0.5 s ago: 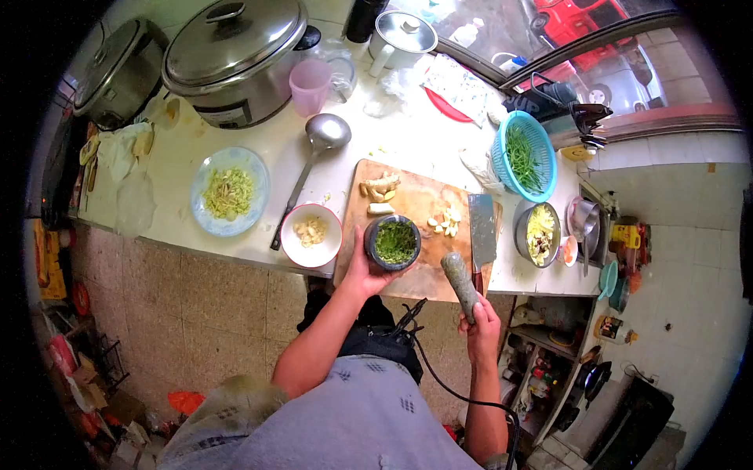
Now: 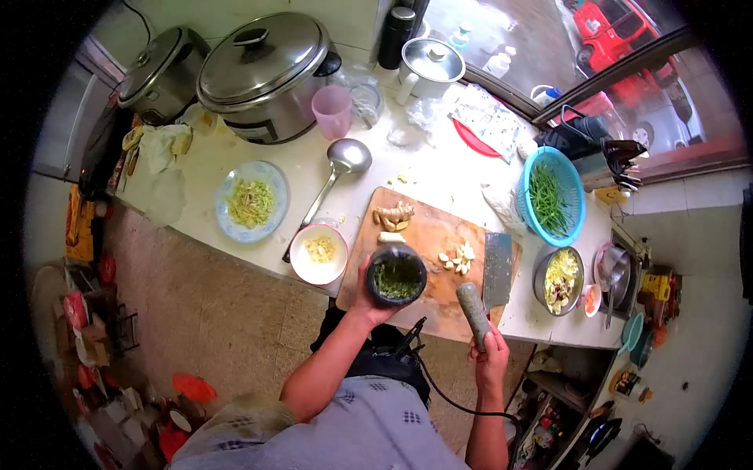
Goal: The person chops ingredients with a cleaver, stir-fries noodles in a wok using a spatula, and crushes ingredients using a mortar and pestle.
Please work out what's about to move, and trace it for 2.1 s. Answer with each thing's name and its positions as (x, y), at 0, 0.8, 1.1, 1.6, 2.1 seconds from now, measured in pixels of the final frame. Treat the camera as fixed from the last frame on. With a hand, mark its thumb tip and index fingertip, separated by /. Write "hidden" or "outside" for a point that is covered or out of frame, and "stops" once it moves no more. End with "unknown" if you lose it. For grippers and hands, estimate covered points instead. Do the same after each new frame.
dark stone mortar with green paste: (395, 276) (399, 140) stops
gray stone pestle: (474, 315) (499, 264) (463, 185) (441, 162) (446, 169)
left hand: (364, 252)/(400, 248) (373, 132)/(403, 129) (373, 132)/(397, 131) (324, 269)/(335, 267) (342, 258)/(338, 248)
right hand: (489, 333)/(484, 320) (511, 287)/(503, 277) (466, 205)/(465, 200) (447, 182)/(455, 164) (510, 255)/(505, 262)

